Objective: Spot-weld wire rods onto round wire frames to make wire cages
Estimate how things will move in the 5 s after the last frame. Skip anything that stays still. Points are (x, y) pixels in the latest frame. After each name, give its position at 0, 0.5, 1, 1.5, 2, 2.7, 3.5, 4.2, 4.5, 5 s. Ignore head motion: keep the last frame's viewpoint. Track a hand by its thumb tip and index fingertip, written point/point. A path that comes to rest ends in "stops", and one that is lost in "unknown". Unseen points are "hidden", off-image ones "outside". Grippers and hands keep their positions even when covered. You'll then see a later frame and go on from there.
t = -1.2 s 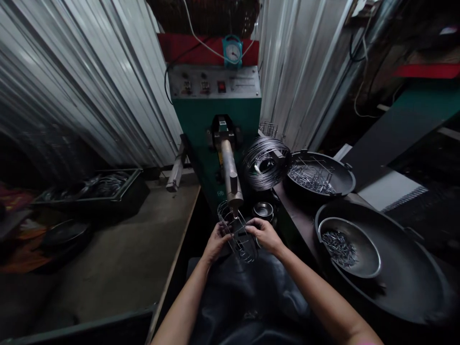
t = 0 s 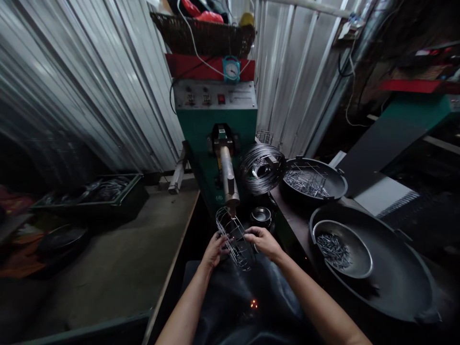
left hand: (228, 234)/(224, 231) (225, 232)/(224, 233) (221, 239)/(215, 232) (230, 246)/(228, 234) (232, 241)/(227, 230) (235, 245)/(226, 230) (235, 237)/(225, 226) (232, 234)/(222, 226) (231, 229)/(223, 224) (230, 230)/(225, 224)
right hand: (244, 236)/(242, 237) (246, 237)/(245, 237) (250, 240)/(248, 238) (248, 238)/(246, 238) (242, 227)/(240, 226) (250, 242)/(250, 243) (245, 232)/(244, 233) (247, 234)/(245, 235) (242, 223)/(239, 224) (245, 231)/(244, 229)

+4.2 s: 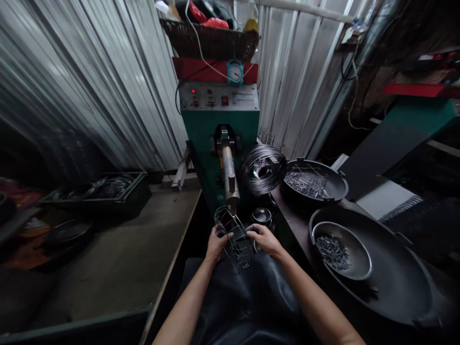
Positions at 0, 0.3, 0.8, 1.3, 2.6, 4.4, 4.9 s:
right hand: (246, 232)/(244, 233) (241, 221)/(239, 222) (244, 229)/(244, 228) (247, 235)/(245, 234) (244, 232)/(244, 233) (231, 252)/(233, 249) (249, 240)/(248, 242)

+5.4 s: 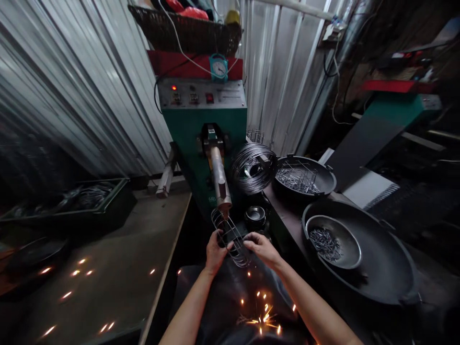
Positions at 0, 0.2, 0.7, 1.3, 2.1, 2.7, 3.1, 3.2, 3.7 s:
left hand: (232, 242)/(223, 233) (232, 244)/(222, 234) (230, 237)/(219, 229) (229, 234)/(218, 228) (226, 231)/(219, 228) (224, 234)/(219, 230) (227, 237)/(224, 238) (226, 237)/(223, 238) (223, 236)/(224, 237)
right hand: (243, 244)/(244, 245) (244, 249)/(244, 249) (236, 229)/(234, 230) (237, 230)/(237, 231) (236, 228)/(235, 228) (240, 233)/(239, 231) (257, 246)/(256, 244) stops

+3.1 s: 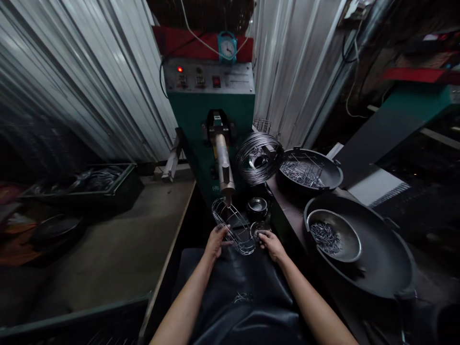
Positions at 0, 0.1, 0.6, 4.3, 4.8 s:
left hand: (229, 225)/(226, 225) (228, 225)/(225, 226) (225, 224)/(226, 225) outside outside

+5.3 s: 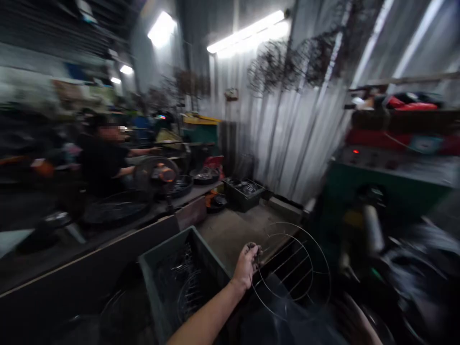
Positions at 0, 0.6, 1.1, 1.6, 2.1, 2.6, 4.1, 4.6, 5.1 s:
round wire rack with crossbars: (291, 273) (342, 337) (343, 334) (336, 338) (339, 337) (345, 342) hidden (322, 320) hidden
thin wire ring: hidden hidden hidden hidden hidden hidden (444, 265) outside outside
left hand: (255, 247)/(252, 246) (305, 287)/(305, 284) (301, 273)/(305, 281) (299, 275)/(298, 280) (293, 268)/(302, 278) (295, 266)/(303, 272) unknown
right hand: (336, 294)/(330, 284) outside/(395, 343) outside/(390, 338) outside/(378, 340) outside/(392, 341) outside/(375, 341) outside outside outside

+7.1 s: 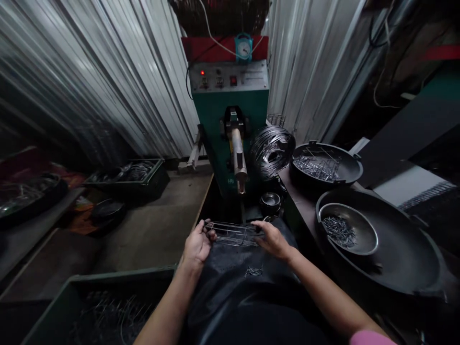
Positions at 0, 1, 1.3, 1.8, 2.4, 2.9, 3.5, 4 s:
round wire rack with crossbars: (233, 236) (228, 249) (229, 250) (233, 238) (234, 238) (239, 228) (233, 238) (234, 243)
thin wire ring: (234, 228) (229, 241) (231, 242) (235, 227) (237, 222) (239, 218) (230, 229) (232, 234)
right hand: (255, 239)/(252, 222) (257, 267)/(250, 266) (261, 274)/(259, 276) (263, 258)/(261, 254) (248, 260)/(251, 241) (261, 224)/(259, 222) (250, 233)/(251, 235) (237, 237)/(240, 239)

